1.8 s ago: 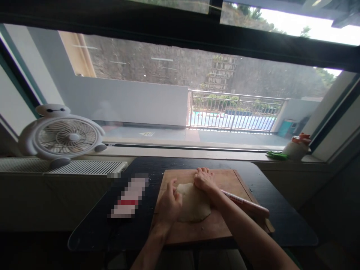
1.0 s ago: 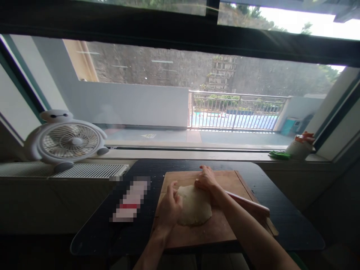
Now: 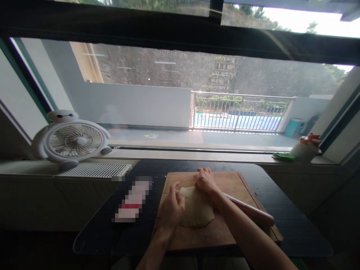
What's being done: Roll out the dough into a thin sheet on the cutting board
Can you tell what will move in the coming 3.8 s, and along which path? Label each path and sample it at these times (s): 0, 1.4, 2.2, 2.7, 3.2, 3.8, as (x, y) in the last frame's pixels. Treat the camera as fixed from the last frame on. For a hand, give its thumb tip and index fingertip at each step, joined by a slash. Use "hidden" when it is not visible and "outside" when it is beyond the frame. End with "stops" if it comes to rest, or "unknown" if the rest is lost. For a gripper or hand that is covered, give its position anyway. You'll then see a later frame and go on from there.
wooden rolling pin with red label: (236, 202) (246, 203) (230, 199) (229, 200) (236, 192) (227, 193)
left hand: (180, 196)/(179, 183) (191, 182)/(189, 186) (183, 191)/(180, 182) (182, 191)/(181, 182) unknown
right hand: (199, 181)/(198, 170) (217, 178)/(217, 182) (201, 179)/(201, 181) (199, 179)/(200, 178) (210, 173)/(210, 175) (201, 175)/(200, 175)

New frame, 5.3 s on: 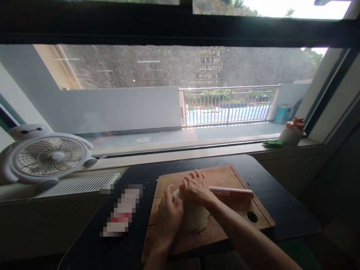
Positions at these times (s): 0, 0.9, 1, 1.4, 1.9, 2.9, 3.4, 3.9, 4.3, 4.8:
flat pale dough: (193, 214) (193, 213) (193, 214) (193, 211) (193, 211) (193, 211) (192, 210) (194, 202) (195, 210) (194, 216)
wooden rolling pin with red label: (217, 191) (218, 189) (216, 191) (216, 186) (212, 182) (217, 187) (219, 186) (238, 188) (225, 191) (219, 192)
left hand: (178, 200)/(173, 186) (177, 199)/(172, 186) (177, 199)/(172, 186) (177, 199)/(173, 186) (177, 199)/(172, 186) (177, 201)/(172, 186) (176, 196)/(171, 184) (184, 185)/(184, 186) (177, 196)/(174, 187) (177, 197)/(174, 187)
right hand: (185, 181)/(186, 180) (184, 178)/(185, 176) (182, 183)/(182, 178) (182, 177)/(183, 181) (181, 179)/(183, 181) (185, 175)/(189, 176) (189, 170)/(192, 173) (208, 171)/(209, 175) (193, 176)/(196, 177) (188, 185)/(187, 189)

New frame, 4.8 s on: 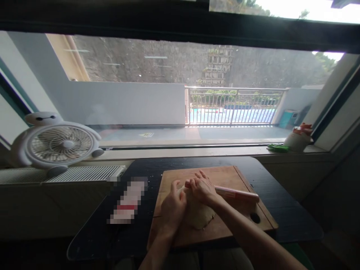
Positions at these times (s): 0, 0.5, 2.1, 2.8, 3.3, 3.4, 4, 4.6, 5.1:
flat pale dough: (197, 212) (198, 212) (197, 208) (201, 202) (196, 202) stops
wooden rolling pin with red label: (223, 191) (222, 192) (228, 198) (241, 194) (242, 200) (246, 202) (225, 184) stops
left hand: (182, 193)/(179, 183) (180, 193)/(177, 182) (179, 193)/(177, 181) (192, 180)/(188, 171) (180, 192)/(176, 182) stops
right hand: (193, 182)/(191, 186) (189, 175)/(190, 175) (192, 168)/(192, 170) (209, 171)/(210, 174) (201, 169)/(203, 176) (207, 174)/(210, 180) (196, 170)/(197, 170) (193, 173)/(195, 173) (193, 172)/(194, 172)

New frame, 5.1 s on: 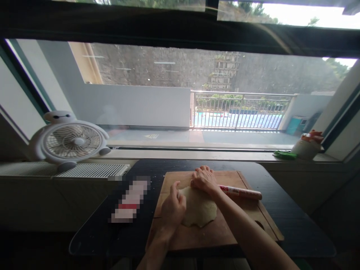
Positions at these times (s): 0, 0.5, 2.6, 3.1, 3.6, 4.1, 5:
left hand: (180, 195)/(179, 182) (180, 195)/(179, 182) (194, 185)/(195, 183) (181, 194)/(180, 184) stops

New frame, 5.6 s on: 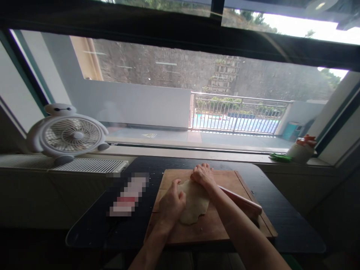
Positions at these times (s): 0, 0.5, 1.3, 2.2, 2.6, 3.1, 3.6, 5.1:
wooden rolling pin with red label: (228, 194) (229, 192) (230, 190) (221, 192) (219, 192) (220, 188) (220, 188) (222, 192)
left hand: (181, 192)/(180, 181) (181, 191)/(179, 180) (184, 179)/(181, 172) (177, 191)/(177, 180) stops

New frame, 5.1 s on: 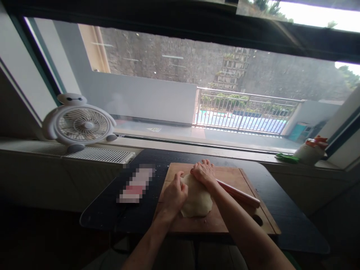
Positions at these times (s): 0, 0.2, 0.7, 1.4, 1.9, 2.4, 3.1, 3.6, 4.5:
flat pale dough: (196, 197) (196, 201) (197, 197) (204, 200) (204, 200) (203, 201) (203, 201) (201, 202) (200, 197)
wooden rolling pin with red label: (226, 187) (224, 191) (240, 185) (235, 186) (234, 185) (234, 188) (234, 188) (234, 191) (242, 188)
left hand: (182, 184)/(182, 173) (182, 185)/(182, 173) (199, 174)/(196, 170) (188, 184)/(186, 175) stops
right hand: (195, 168)/(197, 169) (192, 170)/(193, 171) (211, 165)/(212, 170) (210, 166)/(210, 168) (209, 166)/(209, 167) (205, 169)/(205, 170) (204, 169)/(204, 171) (202, 173)/(203, 170) (215, 170)/(214, 175)

